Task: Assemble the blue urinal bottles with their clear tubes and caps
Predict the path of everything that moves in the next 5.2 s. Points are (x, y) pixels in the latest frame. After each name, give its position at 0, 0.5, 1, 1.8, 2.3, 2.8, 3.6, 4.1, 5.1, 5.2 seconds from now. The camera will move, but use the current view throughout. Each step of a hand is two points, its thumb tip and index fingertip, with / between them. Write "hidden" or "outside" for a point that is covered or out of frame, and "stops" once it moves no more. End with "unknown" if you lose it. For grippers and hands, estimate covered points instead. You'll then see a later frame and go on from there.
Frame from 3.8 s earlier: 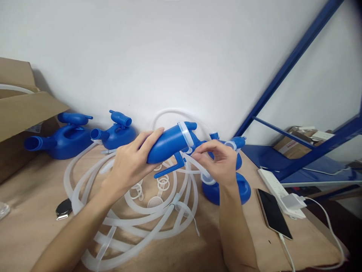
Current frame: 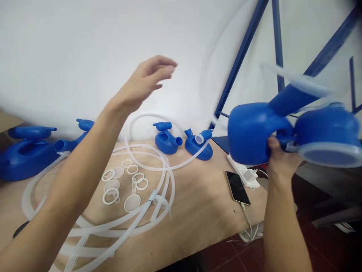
blue urinal bottle: hidden (229, 152) (225, 153) (220, 154) stops
blue funnel with clear cap: hidden (229, 132) (225, 134) (219, 137) stops
clear corrugated tube: hidden (255, 108) (252, 100) stops
blue urinal bottle: (166, 142) (166, 142) (166, 142) (164, 143) (173, 150) (172, 161) (175, 164) stops
blue funnel attachment: (163, 125) (163, 125) (163, 125) (162, 127) (174, 133) (189, 151) (194, 152) stops
white plastic ring: (110, 196) (110, 196) (110, 196) (110, 196) (114, 189) (122, 175) (158, 150) (160, 149) (160, 154) (160, 154)
left hand: (173, 74)/(177, 73) (131, 160)/(134, 158) (120, 174)/(128, 167) (110, 190)/(118, 180) (113, 185)/(121, 177) (126, 172)/(129, 171) (155, 148)/(161, 145) (161, 150)/(163, 146) (163, 153)/(166, 146) (163, 153)/(166, 145)

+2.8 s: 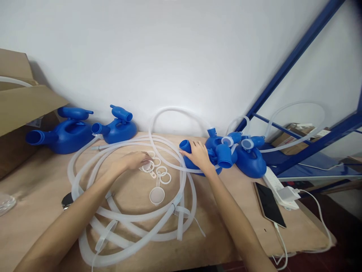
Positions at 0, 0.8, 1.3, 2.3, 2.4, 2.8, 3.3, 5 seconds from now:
blue funnel attachment: (223, 154) (228, 157) (228, 156) (230, 155) (229, 154) (229, 156) (230, 156) (218, 159)
white plastic ring: (148, 165) (185, 146) (188, 146) (188, 152) (188, 152) (188, 154) (190, 154) (189, 150)
clear cap with strap: (157, 195) (157, 195) (157, 195) (157, 195) (157, 195) (157, 195) (157, 195) (169, 185)
left hand: (151, 164)/(153, 163) (181, 144)/(187, 142) (188, 147)/(190, 143) (191, 151)/(194, 144) (191, 151)/(193, 143) (193, 138)/(195, 137) (197, 141)/(202, 140) (162, 172)/(158, 171)
right hand: (181, 150)/(187, 141) (186, 156)/(189, 146) (186, 157)/(189, 147) (188, 159)/(190, 148) (188, 159)/(190, 148) (186, 161)/(189, 150) (187, 161)/(189, 148) (203, 166)/(210, 148)

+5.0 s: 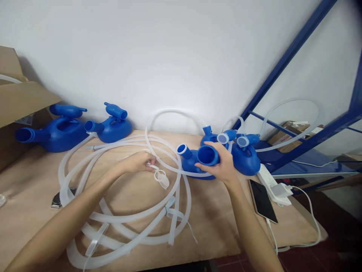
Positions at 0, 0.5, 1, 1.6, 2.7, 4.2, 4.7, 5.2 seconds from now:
blue urinal bottle: (195, 165) (195, 165) (195, 165) (195, 165) (195, 165) (200, 157) stops
blue funnel attachment: (208, 156) (166, 151) (162, 155) (156, 162) (219, 156) (214, 147) stops
white plastic ring: (159, 175) (155, 151) (157, 152) (151, 164) (223, 166) (214, 156) stops
clear cap with strap: (164, 182) (152, 173) stops
clear corrugated tube: (145, 230) (145, 230) (145, 230) (145, 230) (145, 230) (149, 185) (154, 211) (137, 227)
left hand: (156, 169)/(152, 168) (158, 141)/(164, 140) (156, 144)/(165, 145) (156, 138)/(167, 147) (151, 180)/(160, 168) (155, 181)/(167, 163) (151, 218)/(159, 201) (123, 227)/(136, 223)
right hand: (195, 163)/(203, 145) (150, 164)/(160, 143) (148, 163)/(156, 145) (145, 169)/(145, 153) (214, 168)/(218, 146) (203, 161)/(207, 151) stops

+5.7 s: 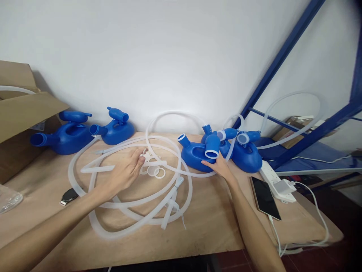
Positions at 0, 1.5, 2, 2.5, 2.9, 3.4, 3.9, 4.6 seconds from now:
clear corrugated tube: (141, 222) (153, 149) (144, 160) (140, 140) (144, 137) stops
left hand: (143, 155)/(147, 149) (190, 144)/(182, 127) (187, 142)/(185, 131) (186, 143)/(183, 141) (188, 141)/(188, 139) (190, 147)/(187, 147) stops

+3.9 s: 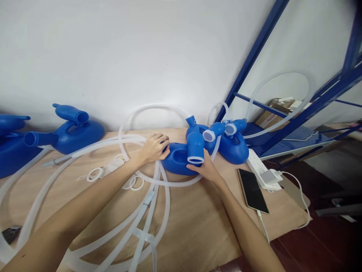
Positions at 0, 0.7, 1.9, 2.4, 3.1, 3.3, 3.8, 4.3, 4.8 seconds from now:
blue urinal bottle: (179, 159) (177, 160) (177, 168) (175, 167) stops
blue funnel attachment: (195, 147) (196, 147) (201, 150) stops
white plastic ring: (195, 160) (196, 160) (202, 163) stops
clear corrugated tube: (110, 142) (112, 139) (100, 138) (94, 91) (108, 127) (110, 136) (106, 140) (159, 191) (170, 188)
clear corrugated tube: (123, 150) (123, 150) (123, 150) (123, 150) (123, 150) (123, 150) (123, 150) (124, 182) (122, 189)
left hand: (169, 145)/(168, 145) (170, 145)/(168, 147) (69, 145)/(69, 141) (67, 64)/(65, 47) (82, 131)/(80, 127) (82, 149)/(82, 144) (84, 154)/(87, 147) (81, 161)/(74, 142) (95, 258)/(110, 235)
right hand: (187, 164)/(194, 146) (187, 164)/(195, 147) (189, 164)/(197, 147) (188, 163)/(195, 147) (196, 173)/(198, 168) (179, 185)/(173, 183) (159, 183)/(159, 177) (161, 177)/(161, 169) (167, 170)/(164, 170)

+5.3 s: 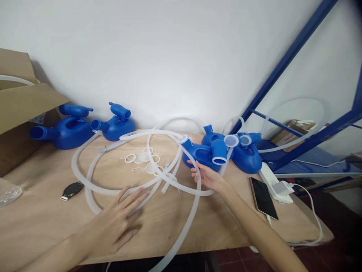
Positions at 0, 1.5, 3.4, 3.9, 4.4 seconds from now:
clear corrugated tube: (199, 189) (179, 181) (174, 173) (168, 175) (143, 177)
clear corrugated tube: (158, 171) (188, 176) (188, 176) (192, 178) (183, 185)
left hand: (135, 227)/(145, 214) (170, 146)/(174, 142) unknown
right hand: (193, 162)/(188, 162) (174, 159)/(175, 156) (176, 157)/(174, 151) (172, 153)/(171, 149) (157, 164)/(155, 163)

